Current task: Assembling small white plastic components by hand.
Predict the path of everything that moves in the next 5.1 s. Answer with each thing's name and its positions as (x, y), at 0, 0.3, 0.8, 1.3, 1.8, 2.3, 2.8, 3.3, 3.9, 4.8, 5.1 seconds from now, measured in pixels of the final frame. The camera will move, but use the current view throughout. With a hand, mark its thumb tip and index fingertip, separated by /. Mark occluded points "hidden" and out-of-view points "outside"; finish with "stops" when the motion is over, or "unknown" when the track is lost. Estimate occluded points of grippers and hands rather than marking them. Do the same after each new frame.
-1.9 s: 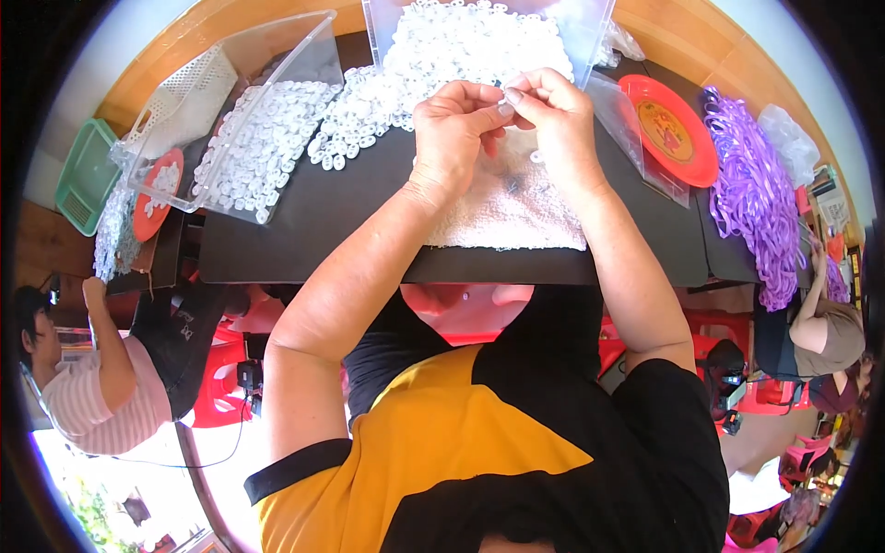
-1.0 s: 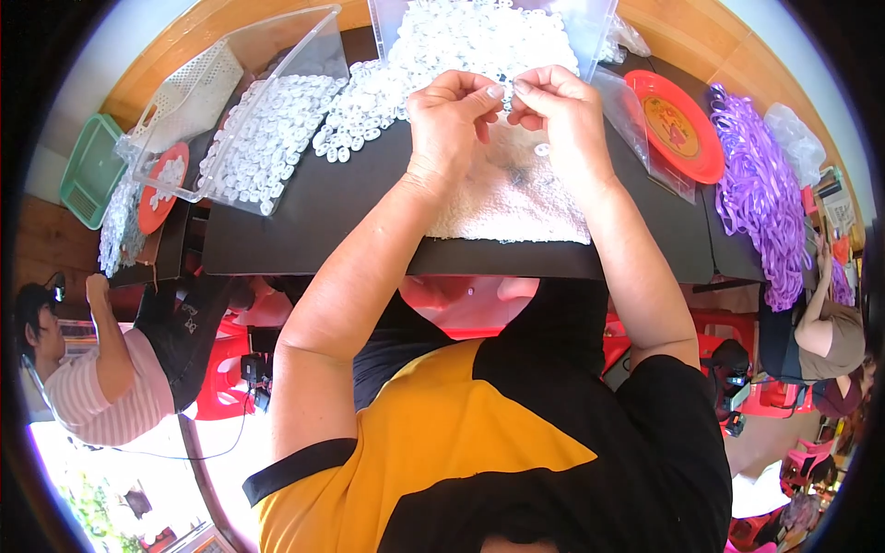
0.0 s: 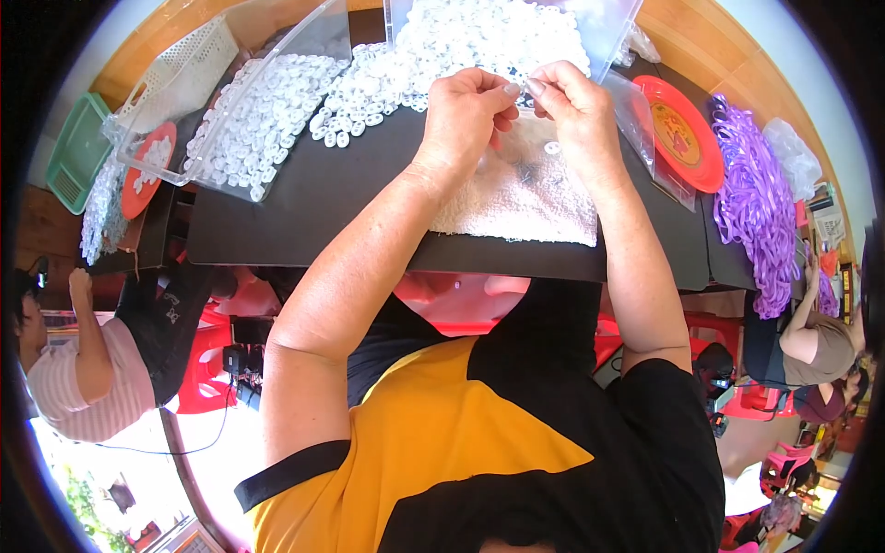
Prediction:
right hand: (532, 86)/(533, 84) (532, 88)/(531, 85) (533, 88)/(531, 84) (533, 87)/(530, 85) (533, 88)/(532, 86) (534, 90)/(531, 85) (526, 91)/(523, 95) (535, 76)/(531, 78) (530, 96)/(522, 89) (566, 142)/(560, 138) (567, 155)/(558, 151)

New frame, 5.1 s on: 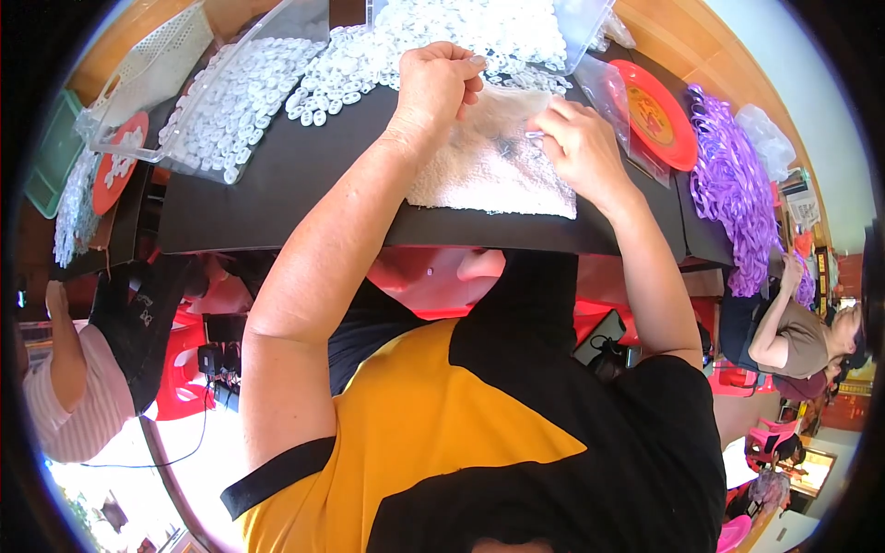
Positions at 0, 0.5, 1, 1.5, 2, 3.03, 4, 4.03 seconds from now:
white oval plastic piece: (534, 134) (534, 137) (529, 58) (520, 64) (509, 67) (521, 77) stops
left hand: (484, 64)/(481, 69) (485, 67)/(482, 73) (495, 65)/(494, 73) (497, 68)/(495, 77) (499, 70)/(499, 77) (530, 96)/(520, 72) (531, 103)/(514, 86) (530, 102)/(515, 85)
right hand: (547, 134)/(539, 130) (543, 138)/(541, 133) (531, 55)/(519, 57) (526, 61)/(515, 66) (519, 64)/(510, 68) (534, 69)/(529, 93) (535, 79)/(526, 103) (536, 78)/(527, 103)

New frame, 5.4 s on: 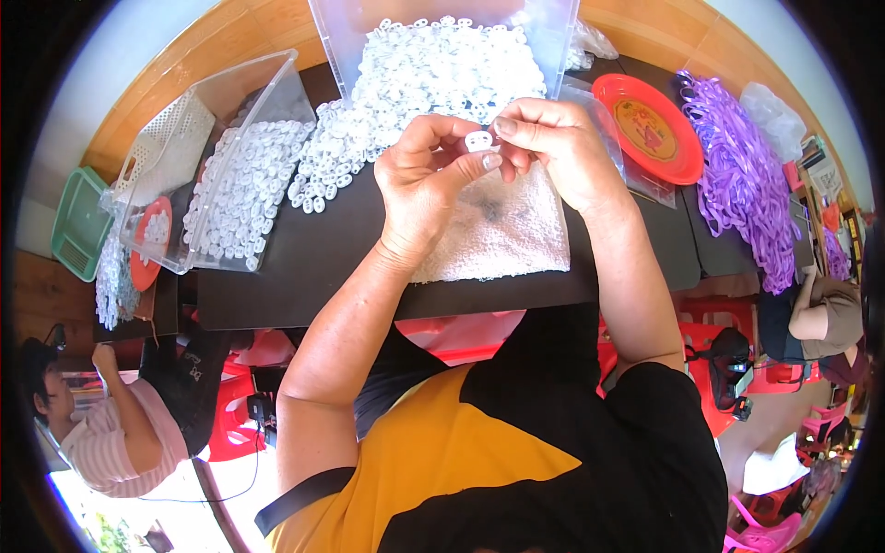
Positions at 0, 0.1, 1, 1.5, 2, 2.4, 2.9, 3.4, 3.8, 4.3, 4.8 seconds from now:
white oval plastic piece: (478, 141) (482, 141) (476, 138) (501, 121) (494, 141) (490, 140) (477, 143) (200, 83) hidden hidden hidden
left hand: (490, 160)/(475, 135) (490, 158)/(475, 135) (466, 143)/(472, 146) (474, 142)/(474, 131) (501, 162)/(492, 136) (504, 160)/(483, 137) (490, 159)/(480, 141) (218, 105)/(209, 93) (383, 98)/(383, 91) (475, 122)/(472, 118) (471, 130)/(469, 119)
right hand: (503, 126)/(494, 139) (503, 123)/(494, 136) (489, 130)/(488, 141) (506, 117)/(499, 130) (507, 132)/(503, 146) (504, 131)/(501, 148) (492, 134)/(490, 148) (533, 90)/(522, 108) (525, 91)/(518, 106) (523, 93)/(521, 108) (490, 133)/(483, 121)

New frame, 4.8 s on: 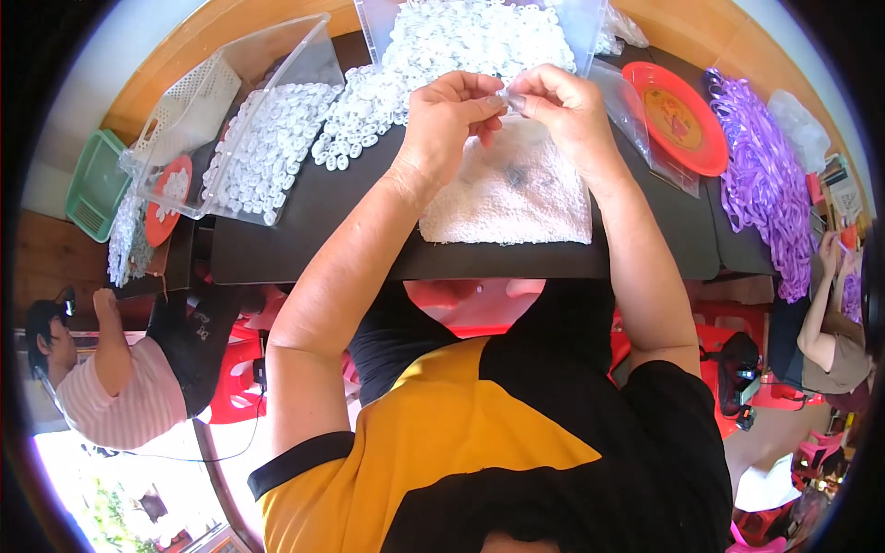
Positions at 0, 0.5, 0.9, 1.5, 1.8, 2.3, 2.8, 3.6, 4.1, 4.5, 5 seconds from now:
left hand: (499, 98)/(498, 88) (499, 106)/(499, 81) (498, 93)/(507, 102) (495, 91)/(500, 108) (491, 90)/(490, 106) (490, 96)/(489, 114) (490, 84)/(500, 102) (479, 85)/(483, 90) (513, 110)/(514, 112) (511, 117)/(510, 118) (465, 81)/(468, 83)
right hand: (518, 102)/(512, 91) (518, 108)/(512, 99) (524, 95)/(521, 93) (514, 101)/(511, 93) (520, 103)/(510, 83) (520, 105)/(511, 95) (522, 97)/(520, 94) (389, 537)/(341, 544) (561, 138)/(559, 132) (556, 138)/(551, 135) (477, 148)/(469, 143)

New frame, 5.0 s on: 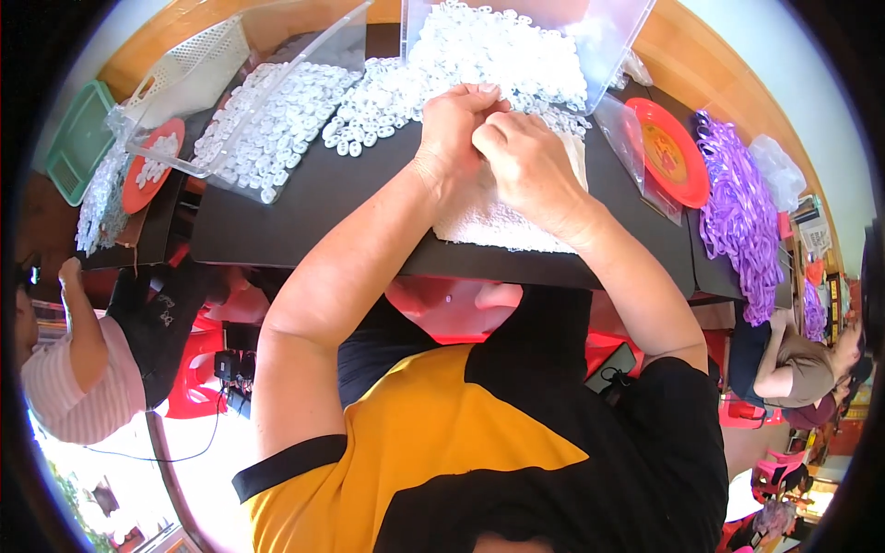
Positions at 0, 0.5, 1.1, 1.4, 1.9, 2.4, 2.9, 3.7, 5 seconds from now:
white oval plastic piece: hidden hidden hidden hidden hidden hidden hidden (517, 63) (545, 107)
right hand: (497, 156)/(492, 149) (532, 109)/(526, 95) (537, 114)/(532, 99) (536, 115)/(532, 102) (531, 116)/(526, 107) (534, 118)/(529, 104) (517, 75)/(510, 66) (520, 68)/(516, 59) (551, 107)/(543, 110)

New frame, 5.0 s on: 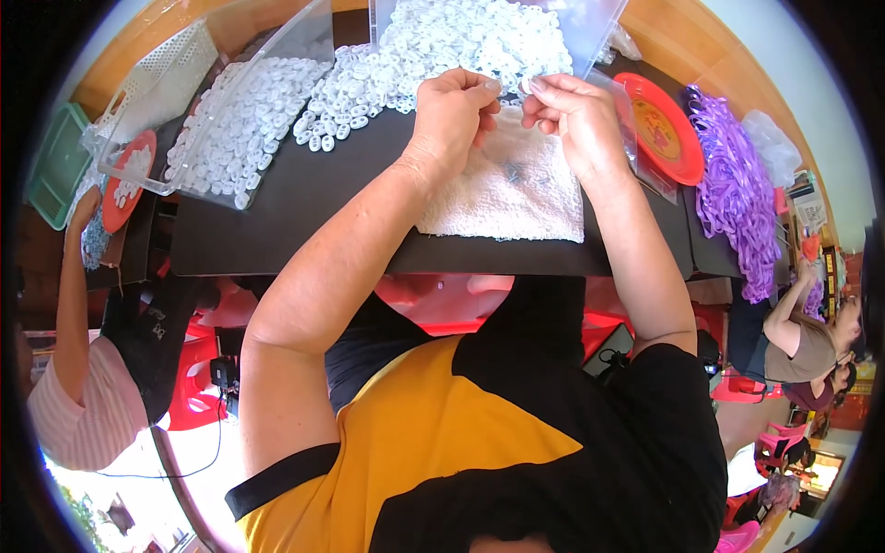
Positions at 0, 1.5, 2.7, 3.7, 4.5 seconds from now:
white oval plastic piece: (528, 84) (525, 102) (442, 42) hidden hidden
left hand: (498, 87)/(496, 93) (538, 116)/(527, 97) (437, 46)/(433, 38) (506, 139)/(501, 136) (508, 87)/(506, 100)
right hand: (535, 84)/(526, 88) (540, 94)/(531, 110) (547, 82)/(538, 99) (551, 80)/(547, 92) (537, 99)/(533, 95)

